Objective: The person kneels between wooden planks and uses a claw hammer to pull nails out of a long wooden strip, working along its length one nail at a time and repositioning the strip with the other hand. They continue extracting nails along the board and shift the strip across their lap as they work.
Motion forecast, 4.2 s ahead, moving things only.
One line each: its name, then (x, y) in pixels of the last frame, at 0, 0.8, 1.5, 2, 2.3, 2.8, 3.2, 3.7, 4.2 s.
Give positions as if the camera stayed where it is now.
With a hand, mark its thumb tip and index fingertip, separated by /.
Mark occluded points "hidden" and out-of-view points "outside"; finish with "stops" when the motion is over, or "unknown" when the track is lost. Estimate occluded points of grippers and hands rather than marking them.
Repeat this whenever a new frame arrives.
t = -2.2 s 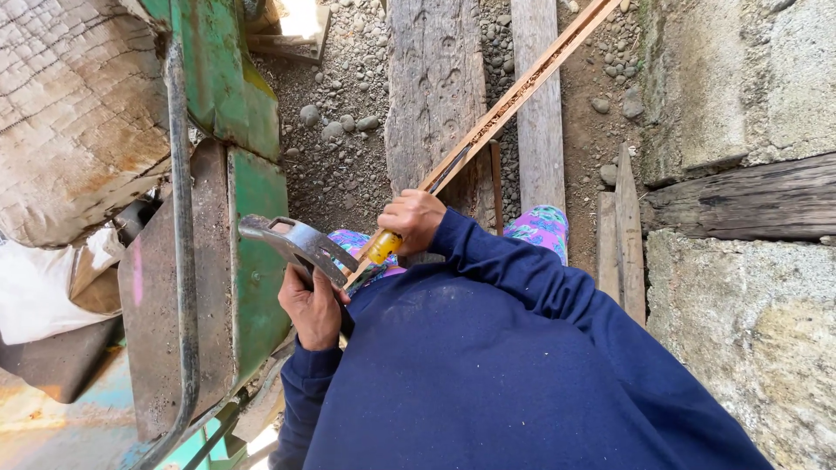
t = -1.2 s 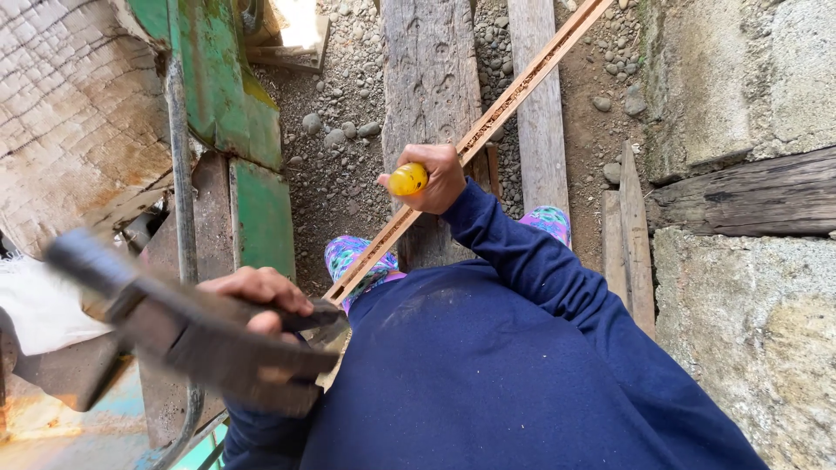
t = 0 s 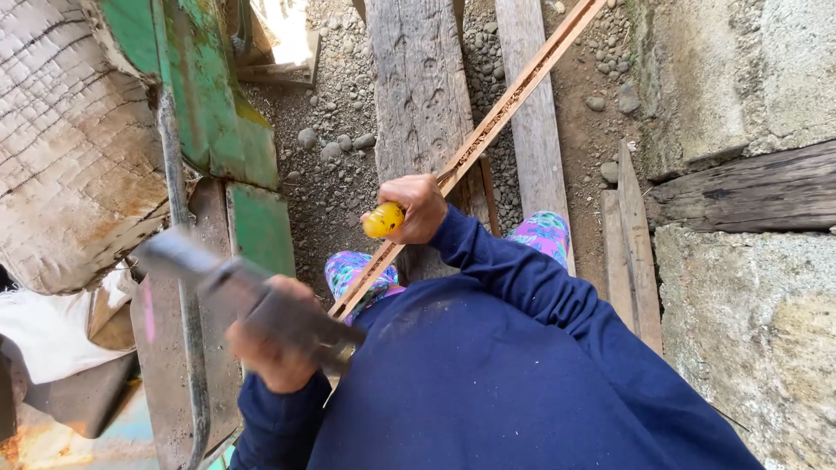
claw hammer: (268, 311) (286, 321) (327, 265) (328, 260) (332, 262) (240, 333) (337, 240) (377, 223) (312, 241)
yellow-handled chisel: (391, 217) (388, 226) (402, 243) (391, 243) (390, 240) (396, 202) (397, 192) (397, 194) (397, 241)
left hand: (306, 303)/(303, 293) (332, 307)/(322, 303) (338, 278)/(338, 299) (345, 275)/(344, 292) (347, 275)/(347, 287) (309, 314)/(294, 301) (346, 268)/(345, 271) (388, 248)/(375, 252) (323, 256)/(332, 264)
right hand: (364, 219)/(391, 209) (367, 230)/(387, 215) (393, 266)/(391, 250) (378, 254)/(388, 237) (362, 250)/(388, 231) (366, 210)/(397, 199) (366, 195)/(396, 189) (371, 201)/(394, 189) (376, 258)/(379, 247)

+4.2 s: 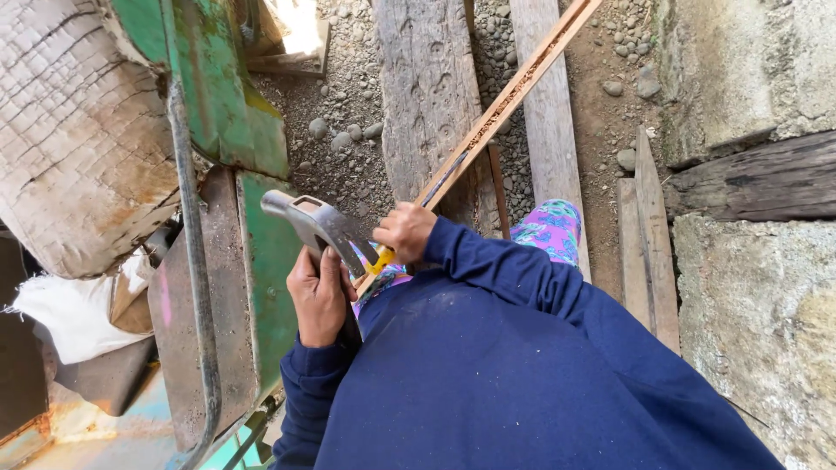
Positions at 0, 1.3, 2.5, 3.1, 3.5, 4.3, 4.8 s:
claw hammer: (319, 232) (218, 353) (300, 259) (352, 239) (336, 245) (325, 247) (379, 224)
yellow-handled chisel: (405, 232) (391, 201) (395, 195) (394, 211) (416, 235) (397, 228) (402, 203)
left hand: (330, 248)/(339, 256) (240, 339)/(268, 299) (310, 276)/(308, 277) (364, 259)/(364, 269) (350, 262)/(354, 273) (340, 269)/(341, 272) (378, 259)/(358, 259)
right hand: (383, 250)/(386, 238) (362, 215)/(394, 197) (368, 207)/(399, 190) (386, 222)/(397, 202) (401, 262)/(402, 246) (372, 241)/(398, 220) (378, 226)/(394, 205)

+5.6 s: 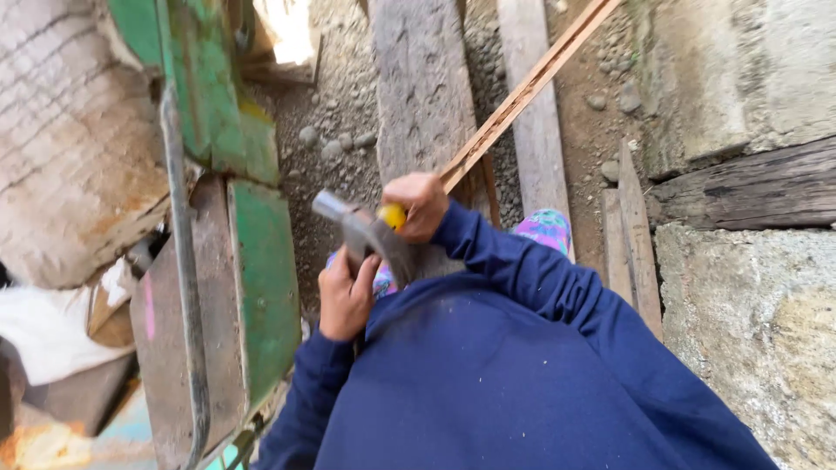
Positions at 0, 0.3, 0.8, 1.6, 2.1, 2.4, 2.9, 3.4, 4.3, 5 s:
claw hammer: (364, 236) (352, 244) (339, 254) (312, 234) (344, 256) (345, 257) (344, 257) (355, 245) (350, 251) (357, 266)
yellow-handled chisel: (395, 214) (397, 233) (402, 234) (401, 243) (402, 249) (423, 219) (528, 114) (421, 119) (413, 26) (530, 101)
long grooved wooden strip: (492, 128) (492, 128) (492, 128) (479, 128) (478, 127) (480, 129) (485, 119) (440, 84) outside (450, 54)
left hand: (375, 257)/(369, 257) (365, 261)/(364, 269) (350, 269)/(354, 282) (344, 253)/(325, 262) (373, 279)/(351, 277) (370, 274)/(348, 274) (366, 275)/(344, 277) (371, 261)/(351, 266) (365, 261)/(357, 271) (371, 276)/(365, 282)
right hand: (374, 226)/(394, 209) (379, 249)/(388, 230) (381, 255)/(390, 238) (385, 274)/(383, 251) (392, 277)/(384, 260) (397, 215)/(412, 202) (503, 127)/(541, 128) (396, 136)/(445, 115) (410, 48)/outside (520, 111)/(513, 75)

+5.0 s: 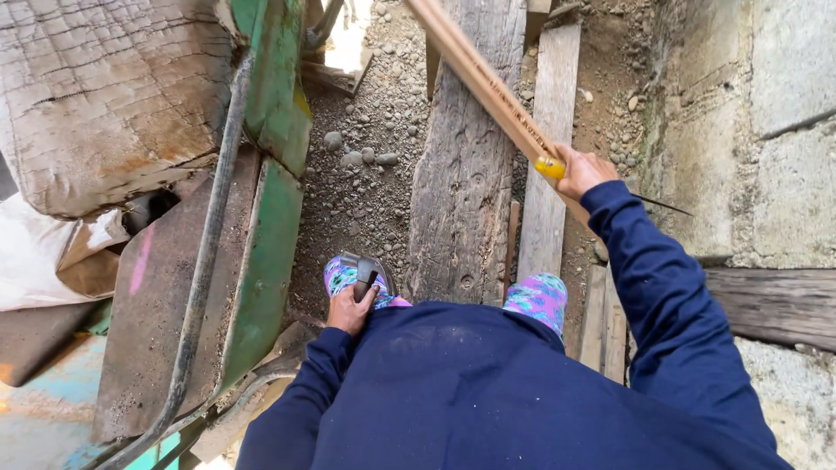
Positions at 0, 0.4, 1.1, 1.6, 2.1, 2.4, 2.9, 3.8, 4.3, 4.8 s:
claw hammer: (364, 275) (368, 279) (376, 280) (375, 279) (379, 281) (367, 304) (349, 288) (321, 287) (313, 288) (307, 298)
yellow-handled chisel: (564, 174) (572, 204) (535, 193) (537, 175) (533, 180) (533, 180) (469, 243) (411, 259) stops
long grooved wooden strip: (507, 115) (514, 191) (495, 202) (495, 180) (494, 188) (502, 191) (500, 201) stops
left hand: (376, 288)/(365, 293) (377, 291)/(365, 294) (384, 294)/(369, 298) (384, 293)/(369, 297) (384, 296)/(366, 300) (375, 323)/(356, 322) (363, 302)/(356, 313) (337, 300)/(334, 312) (329, 300)/(329, 303) (321, 312)/(326, 312)
right hand: (555, 179)/(555, 148) (576, 212)/(551, 182) (526, 203)/(519, 182) (526, 188)/(522, 165) (524, 190)/(517, 170) (528, 188)/(518, 172) (451, 238)/(441, 232) (410, 262)/(391, 244) (408, 263)/(388, 245) (410, 260)/(388, 238)

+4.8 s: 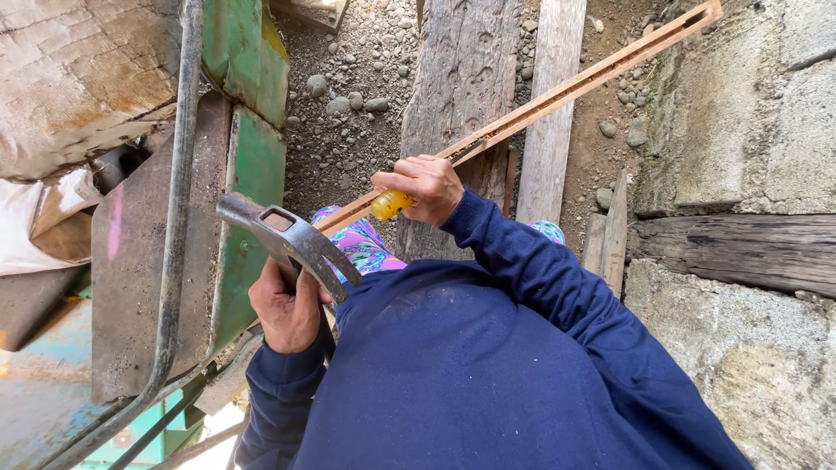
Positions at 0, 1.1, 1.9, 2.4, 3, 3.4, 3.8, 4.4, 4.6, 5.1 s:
claw hammer: (290, 248) (341, 256) (334, 236) (340, 236) (344, 236) (351, 236) (357, 226) (372, 226) (387, 224) (353, 234)
yellow-handled chisel: (398, 200) (409, 192) (405, 194) (415, 200) (418, 195) (417, 198) (433, 170) (436, 169) (434, 172) (418, 188)
left hand: (306, 263)/(312, 262) (361, 264)/(354, 248) (352, 250)/(347, 263) (357, 251)/(353, 258) (360, 253)/(354, 261) (367, 255)/(360, 257) (372, 247)/(366, 237) (391, 249)/(381, 230) (411, 247)/(400, 214) (371, 247)/(365, 231)
right hand: (402, 204)/(376, 180) (403, 189)/(392, 169) (403, 190)/(389, 174) (408, 202)/(397, 183) (412, 196)/(400, 173) (412, 196)/(399, 175) (408, 163)/(418, 147) (418, 168)/(421, 150) (414, 167)/(420, 149) (400, 179)/(405, 165)

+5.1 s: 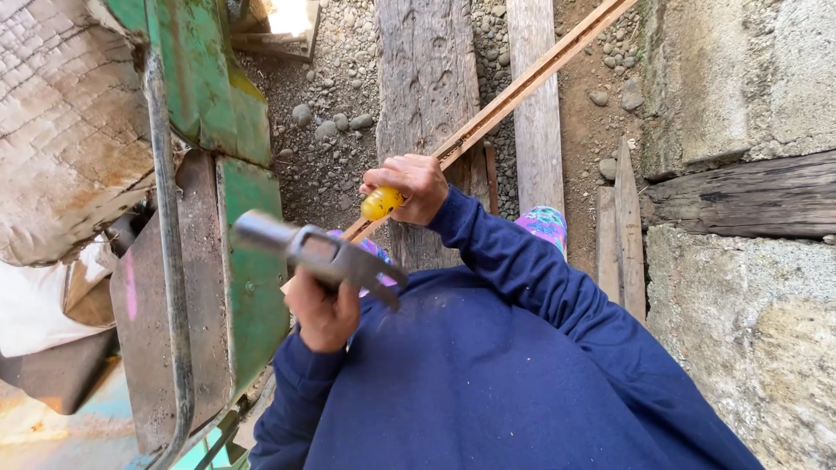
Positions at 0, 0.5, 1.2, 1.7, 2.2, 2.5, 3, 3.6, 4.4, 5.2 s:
claw hammer: (324, 258) (345, 243) (327, 244) (317, 247) (322, 247) (325, 250) (387, 227) (377, 237) (346, 260) (351, 262)
yellow-handled chisel: (387, 200) (376, 208) (383, 210) (388, 219) (385, 229) (388, 207) (406, 193) (401, 203) (406, 211) (397, 230)
left hand: (344, 268)/(335, 254) (362, 258)/(357, 263) (345, 257)/(343, 268) (336, 259)/(338, 268) (340, 261)/(340, 270) (345, 265)/(341, 268) (399, 252)/(377, 251) (390, 259)/(379, 252) (364, 274)/(357, 265) (367, 277)/(357, 263)
right hand: (369, 194)/(367, 181) (366, 212)/(353, 201) (363, 208)/(369, 199) (377, 217)/(374, 205) (376, 231)/(365, 214) (378, 206)/(367, 191) (381, 199)/(382, 184) (386, 207)/(383, 192) (388, 213)/(382, 205) (390, 234)/(374, 216)

